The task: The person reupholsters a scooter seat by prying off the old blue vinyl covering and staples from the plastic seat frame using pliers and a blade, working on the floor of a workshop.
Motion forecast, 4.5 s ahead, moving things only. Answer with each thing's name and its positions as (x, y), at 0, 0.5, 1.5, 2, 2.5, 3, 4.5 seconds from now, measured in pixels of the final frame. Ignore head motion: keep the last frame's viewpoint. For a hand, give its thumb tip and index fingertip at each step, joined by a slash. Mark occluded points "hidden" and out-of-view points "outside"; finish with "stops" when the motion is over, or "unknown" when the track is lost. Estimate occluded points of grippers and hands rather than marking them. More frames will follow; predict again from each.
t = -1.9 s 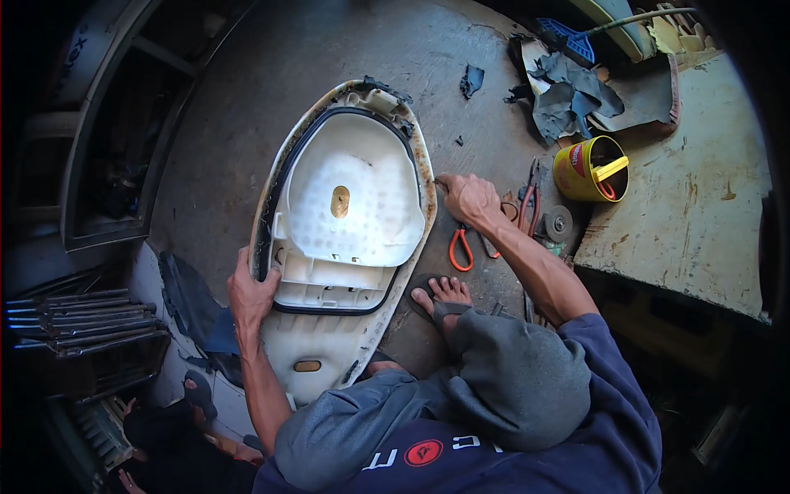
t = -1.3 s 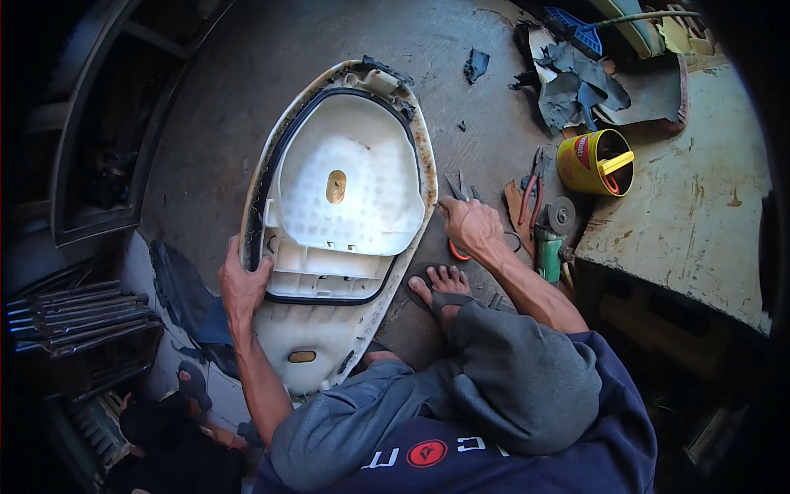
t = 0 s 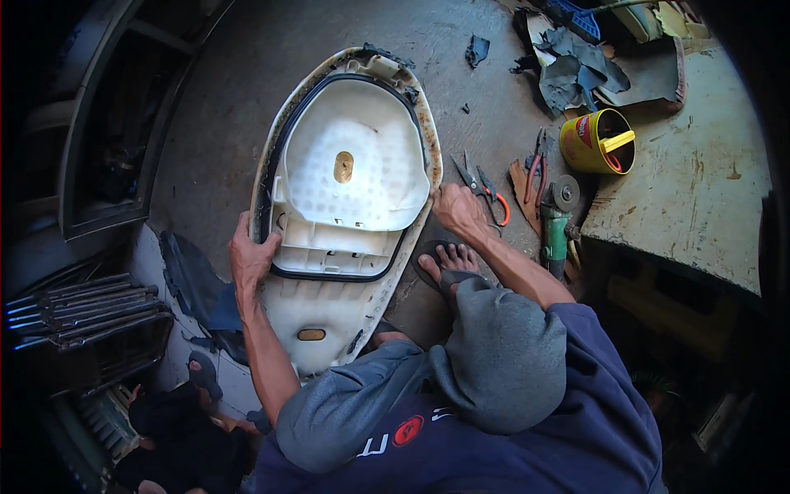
red-handled pliers: (537, 165) (537, 165) (545, 153) (466, 228) (445, 231) (445, 225) (448, 216)
small metal blade: (442, 193) (436, 209) (493, 254) stops
right hand: (443, 195)/(446, 198) (439, 208)/(442, 207) (518, 159)/(545, 149) (480, 248)/(479, 229) (454, 246)/(463, 242) (449, 237)/(459, 237) (447, 225)/(459, 232)

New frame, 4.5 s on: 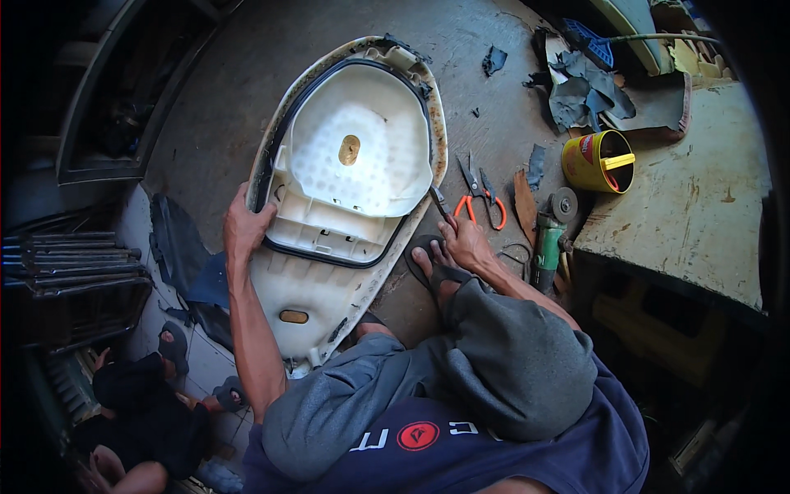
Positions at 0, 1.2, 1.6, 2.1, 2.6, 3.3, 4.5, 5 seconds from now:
red-handled pliers: (444, 211) (450, 197) (451, 199) (462, 176) (469, 165) (436, 248) (435, 235) (434, 219)
right hand: (441, 223)/(452, 232) (446, 212)/(459, 217) (452, 194)/(452, 216) (468, 163)/(468, 187) (462, 172)/(471, 187) (446, 254)/(444, 265) (449, 247)/(457, 238) (452, 224)/(464, 214)

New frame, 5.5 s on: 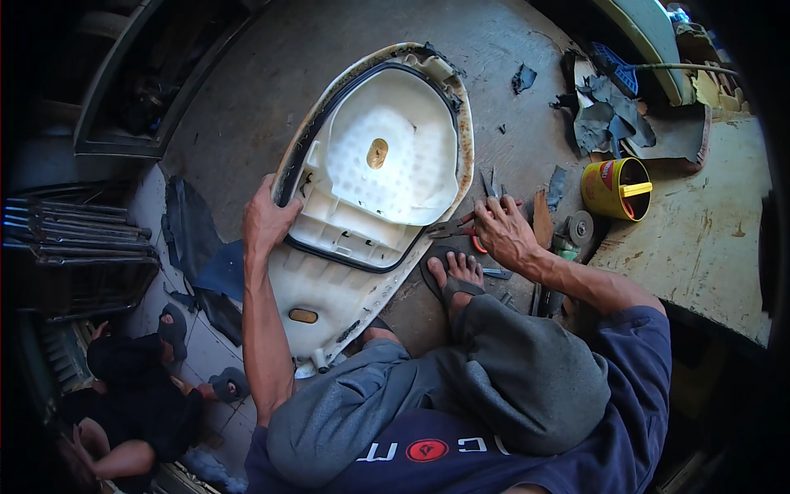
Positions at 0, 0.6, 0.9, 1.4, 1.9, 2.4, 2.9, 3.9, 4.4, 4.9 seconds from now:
white plastic scooter seat frame: (359, 201) (354, 211) (351, 208) (360, 207) (356, 201) (338, 170) (338, 183) stops
red-handled pliers: (457, 226) (456, 224) (448, 229) (448, 243) (444, 241) (441, 176) (432, 209) (433, 214) (428, 212) (424, 208)
left hand: (295, 196)/(282, 174) (300, 199)/(285, 178) (294, 199)/(280, 180) (300, 204)/(285, 185) (298, 195)/(283, 176) (281, 154)/(262, 149) (278, 172)/(261, 166) stops
right hand: (485, 231)/(485, 222) (480, 234)/(494, 230) (469, 229)/(478, 216) (460, 250)/(470, 244) (456, 253)/(469, 250) (447, 178)/(441, 197) (441, 198)/(434, 222) (434, 217)/(438, 237) (432, 221)/(444, 230) (425, 219)/(433, 241)

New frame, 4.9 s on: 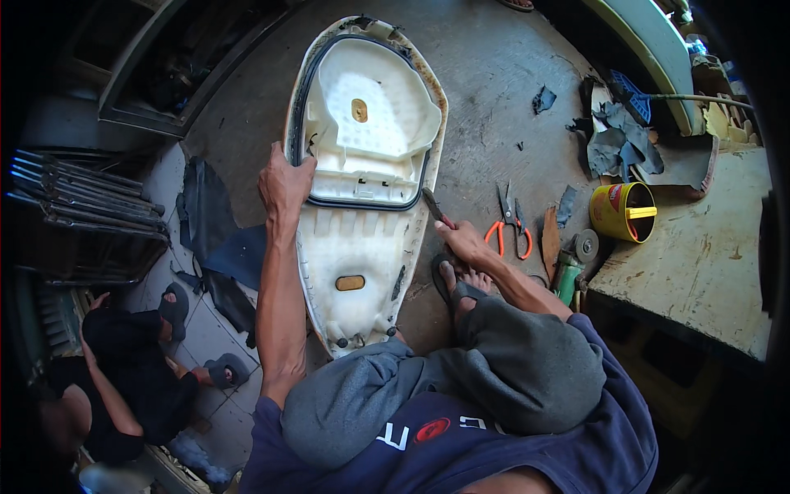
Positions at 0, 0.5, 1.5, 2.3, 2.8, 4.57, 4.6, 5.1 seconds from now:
right hand: (440, 224)/(445, 246) (452, 203)/(452, 227) (442, 230)/(450, 244) (451, 230)/(453, 250) (441, 240)/(451, 256) (439, 226)/(438, 247) stops

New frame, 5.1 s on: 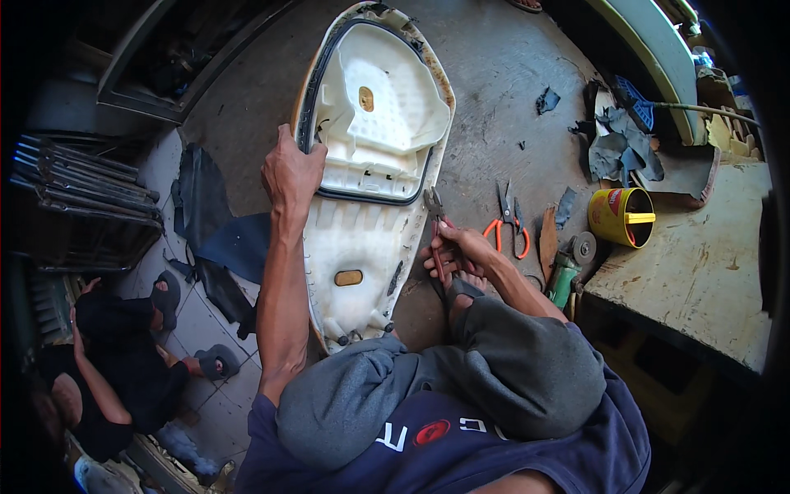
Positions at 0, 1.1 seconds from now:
right hand: (443, 224)/(439, 244) (446, 233)/(454, 258)

